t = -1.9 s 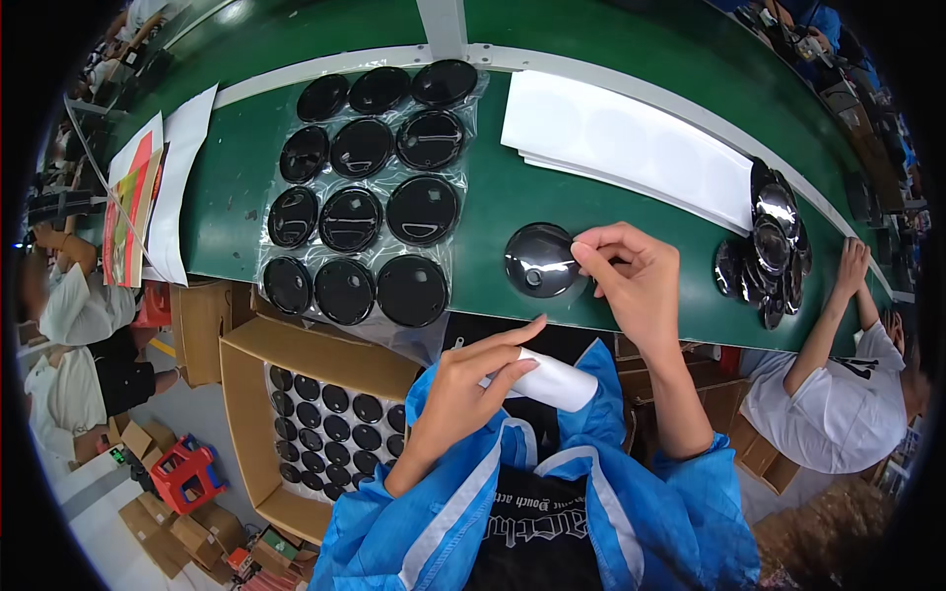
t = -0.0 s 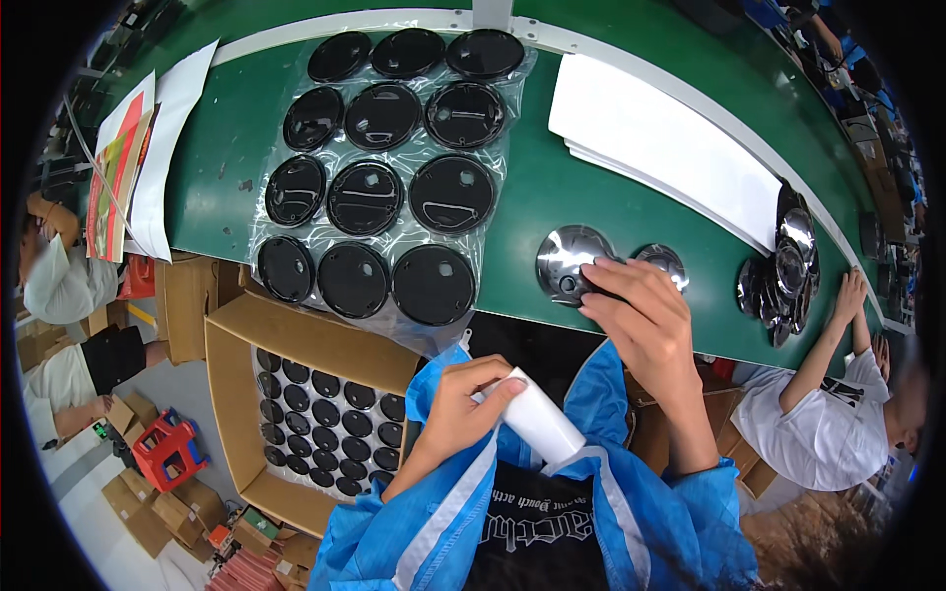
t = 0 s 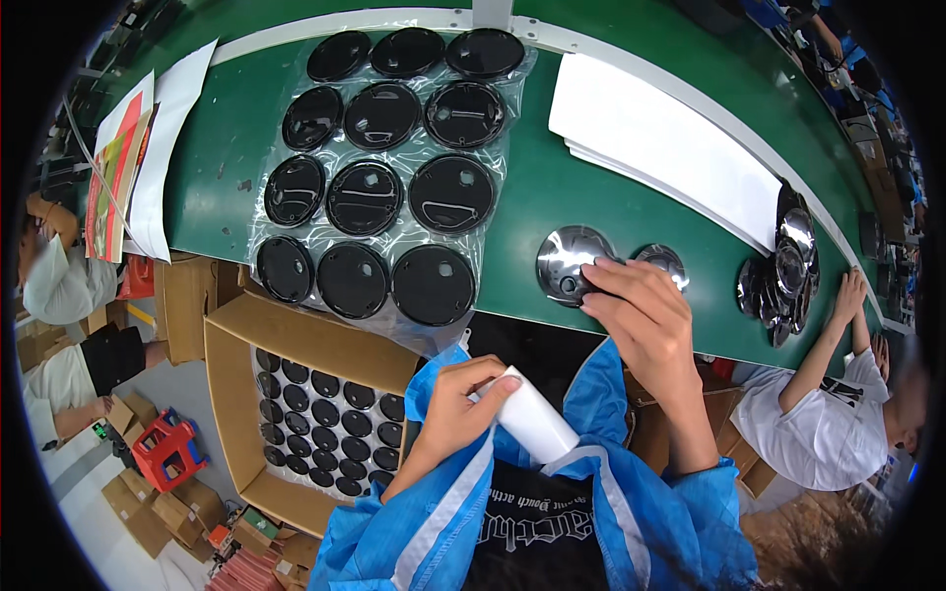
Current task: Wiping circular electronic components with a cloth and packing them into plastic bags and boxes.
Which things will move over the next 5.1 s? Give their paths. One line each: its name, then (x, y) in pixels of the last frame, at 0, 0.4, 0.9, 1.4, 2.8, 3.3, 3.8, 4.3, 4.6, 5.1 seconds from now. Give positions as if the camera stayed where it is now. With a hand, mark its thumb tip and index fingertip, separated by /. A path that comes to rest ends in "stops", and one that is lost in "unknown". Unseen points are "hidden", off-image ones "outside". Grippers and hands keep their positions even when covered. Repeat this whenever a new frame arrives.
glossy black round cover: (573, 264) (573, 264) (563, 258) (794, 243) hidden hidden hidden hidden hidden hidden
glossy black round cover: (658, 270) (656, 281) (573, 251) (796, 233) hidden hidden hidden hidden hidden hidden
glossy black round cover: (285, 269) (285, 269) (285, 269) (285, 269) (270, 294) (575, 227) (571, 270) stops
glossy black round cover: (433, 284) (433, 284) (433, 284) (433, 284) (433, 284) (433, 284) (433, 284) (424, 263) (652, 249) (642, 275)
white film backing sheet: (532, 417) (471, 433) (438, 419) (408, 390) (326, 399) (351, 443) (400, 397) (428, 381) (402, 432) (449, 438)
left hand: (517, 384)/(512, 385) (465, 379)/(465, 396) (427, 359)/(431, 372) (377, 315)/(390, 308) (267, 326)/(287, 327) (323, 370)/(331, 350) (403, 328)/(418, 314) (405, 307)/(415, 307) (396, 361)/(401, 361) (443, 349)/(439, 364)
right hand: (588, 313)/(593, 295) (635, 296)/(650, 252) (559, 276)/(569, 216) (784, 256)/(800, 231) (265, 347)/(274, 320) (587, 202)/(599, 181) (533, 306)/(552, 234) (411, 260)/(422, 229) (684, 218)/(675, 233) (627, 297)/(674, 250)

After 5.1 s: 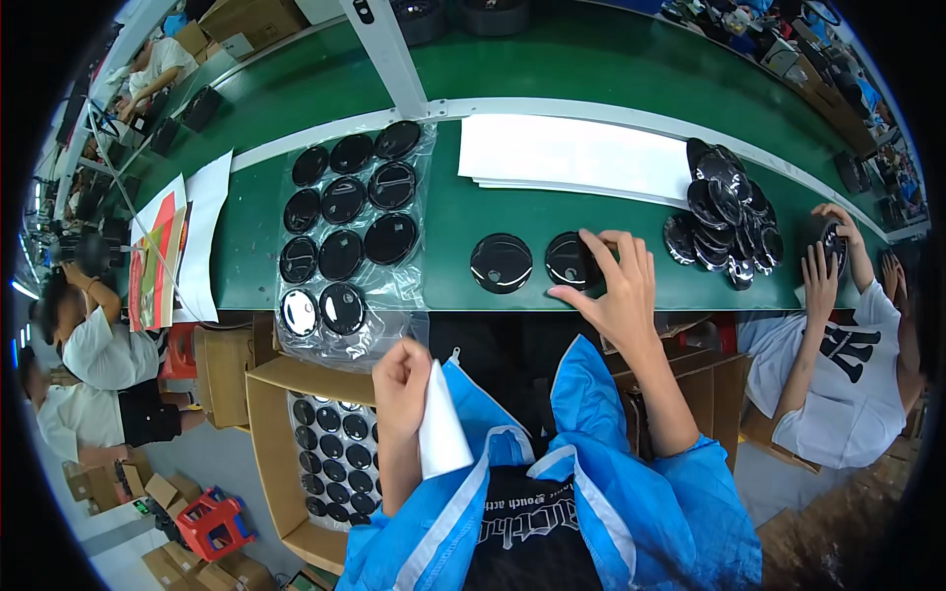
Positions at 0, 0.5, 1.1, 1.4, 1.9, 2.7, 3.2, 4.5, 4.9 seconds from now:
white film backing sheet: (442, 424) (524, 318) (494, 392) (527, 387) (534, 368) (535, 370) (539, 371) (525, 381) (524, 373)
left hand: (426, 349)/(425, 363) (495, 318)/(494, 318) (511, 395)/(510, 388) (505, 352)/(509, 350) (530, 349)/(517, 352) (534, 353)/(522, 354) (531, 352)/(522, 355) (510, 346)/(516, 352) (508, 340)/(515, 349)
right hand: (566, 281)/(588, 230) (550, 283)/(549, 237) (526, 401)/(519, 374) (550, 372)/(544, 354) (602, 251)/(602, 247) (595, 251)/(596, 251) (602, 256)/(603, 240) (536, 358)/(528, 342) (535, 351)/(528, 337)

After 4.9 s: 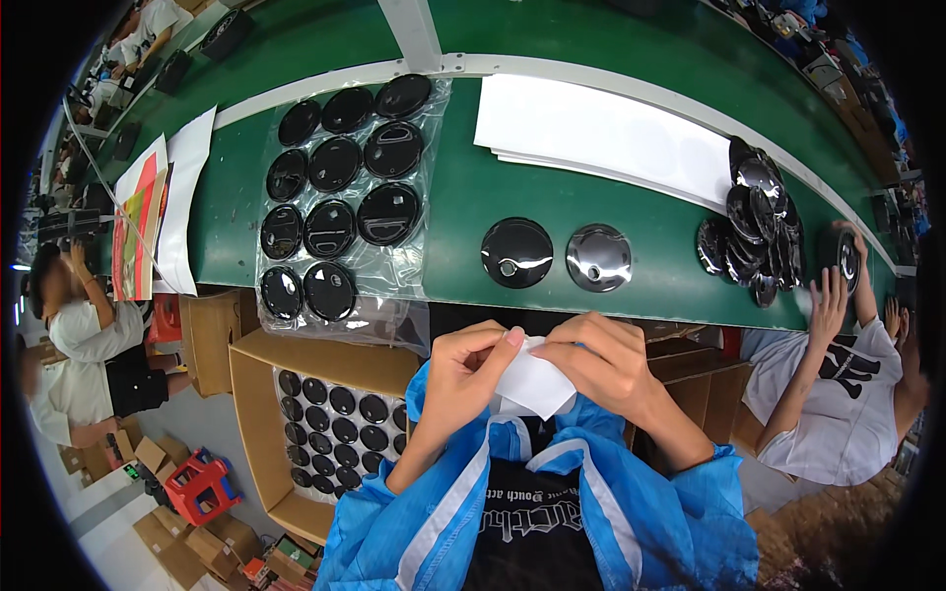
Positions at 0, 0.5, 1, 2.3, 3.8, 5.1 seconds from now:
glossy black round cover: (517, 253) (517, 253) (517, 253) (517, 253) (775, 219) hidden
glossy black round cover: (599, 257) (599, 257) hidden (596, 257) (779, 212) hidden
glossy black round cover: (330, 291) (330, 291) (330, 291) (330, 291) (330, 291) (495, 205)
clear round protective film: hidden (522, 356) (521, 252) (515, 252) hidden hidden
left hand: (517, 339)/(524, 348) (498, 329)/(507, 336) (523, 360)/(509, 360) (509, 359)/(507, 362) (280, 296)/(274, 287) (354, 304)/(367, 291)
right hand: (547, 355)/(542, 342) (552, 375)/(541, 360) (547, 237)/(549, 235) (597, 280)/(592, 227) (778, 212)/(793, 196) (488, 186)/(497, 186)

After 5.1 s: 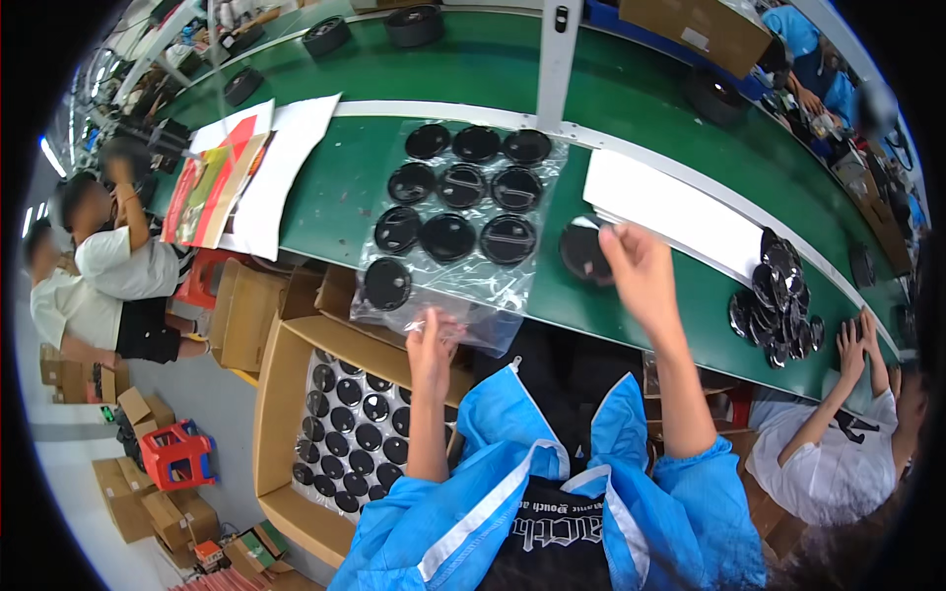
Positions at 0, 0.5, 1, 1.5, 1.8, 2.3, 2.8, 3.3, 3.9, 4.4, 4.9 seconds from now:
glossy black round cover: (588, 250) (592, 291) (596, 287) (596, 287) (596, 287) (594, 287) (583, 280) (597, 281) stops
glossy black round cover: (387, 284) (387, 284) (375, 279) (660, 275) (658, 303) stops
white film backing sheet: (676, 208) (676, 208) (676, 208) (676, 208) (676, 208) (676, 208) (666, 209) (597, 345) (588, 366) (593, 361) (599, 391)
clear round protective film: hidden hidden hidden hidden hidden hidden hidden hidden hidden (637, 361) (651, 304)
left hand: (426, 315)/(437, 307) (362, 320)/(371, 305) (366, 305)/(375, 286) (345, 321)/(335, 313) (501, 320)/(482, 275) (584, 319)/(588, 266) (632, 331)/(642, 280) (587, 330)/(587, 314) (594, 324)/(598, 326) (578, 333)/(579, 338) (597, 360)/(594, 353)
right hand: (588, 233)/(589, 236) (571, 315)/(600, 257) (378, 306)/(383, 289) (682, 267)/(672, 269) (653, 319)/(675, 288) (645, 230)/(652, 204) (646, 234)/(648, 227) (596, 405)/(594, 396) (624, 343)/(623, 321) (629, 403)/(625, 388) (664, 297)/(665, 300)

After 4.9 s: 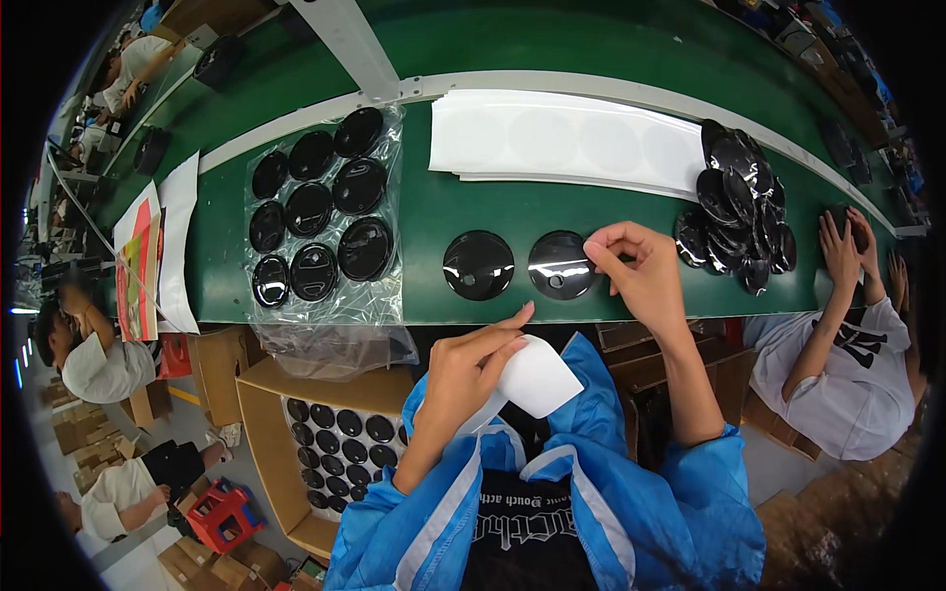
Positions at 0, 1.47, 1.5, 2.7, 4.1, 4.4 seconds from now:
white film backing sheet: (529, 378) (548, 338) (552, 327) (475, 361) (501, 384) (503, 380)
clear round protective film: hidden hidden hidden (515, 401) (477, 265) (477, 265)
left hand: (520, 342)/(517, 332) (526, 337)/(526, 331) (526, 340)/(526, 334) (448, 336)/(452, 337) (497, 364)/(491, 356) (496, 358)/(492, 352)
right hand: (588, 245)/(591, 247) (569, 340)/(571, 299) (584, 318)/(593, 274) (530, 392)/(519, 377) (543, 262)/(543, 226) (560, 284)/(551, 231)

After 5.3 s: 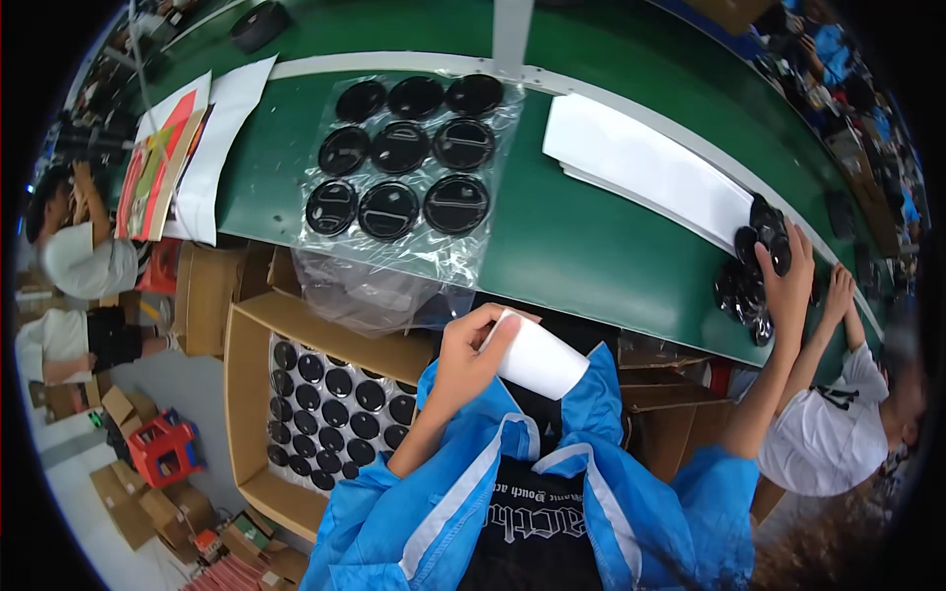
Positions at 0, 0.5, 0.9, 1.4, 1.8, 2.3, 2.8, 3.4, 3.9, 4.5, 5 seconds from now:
glossy black round cover: (457, 204) (454, 208) (563, 206) (581, 264) (558, 253) stops
glossy black round cover: (389, 210) (389, 210) (389, 210) (389, 210) (389, 210) (389, 207) (645, 215) (632, 272) (646, 274) stops
white film backing sheet: (537, 356) (481, 346) (484, 344) (500, 387) (477, 373) (471, 358) (467, 380) (517, 350) (578, 330) (552, 377) (555, 358)
left hand: (521, 326)/(525, 335) (474, 312)/(455, 322) (469, 317)/(449, 329) (485, 366)/(471, 367) (461, 344)/(447, 350) (459, 324)/(442, 331) (443, 351)/(431, 358) (483, 305)/(488, 323) (552, 345)/(551, 328) (543, 361)/(547, 352) (547, 346)/(534, 341)
right hand: (760, 246)/(778, 222) (457, 223)/(450, 196) (581, 167)/(585, 188) (558, 286)/(585, 224) (542, 286)/(562, 216) (391, 239)/(369, 200) (653, 188)/(641, 200) (608, 293)/(649, 241) (648, 329)/(691, 267) (578, 376)/(584, 358) (658, 267)/(655, 262)

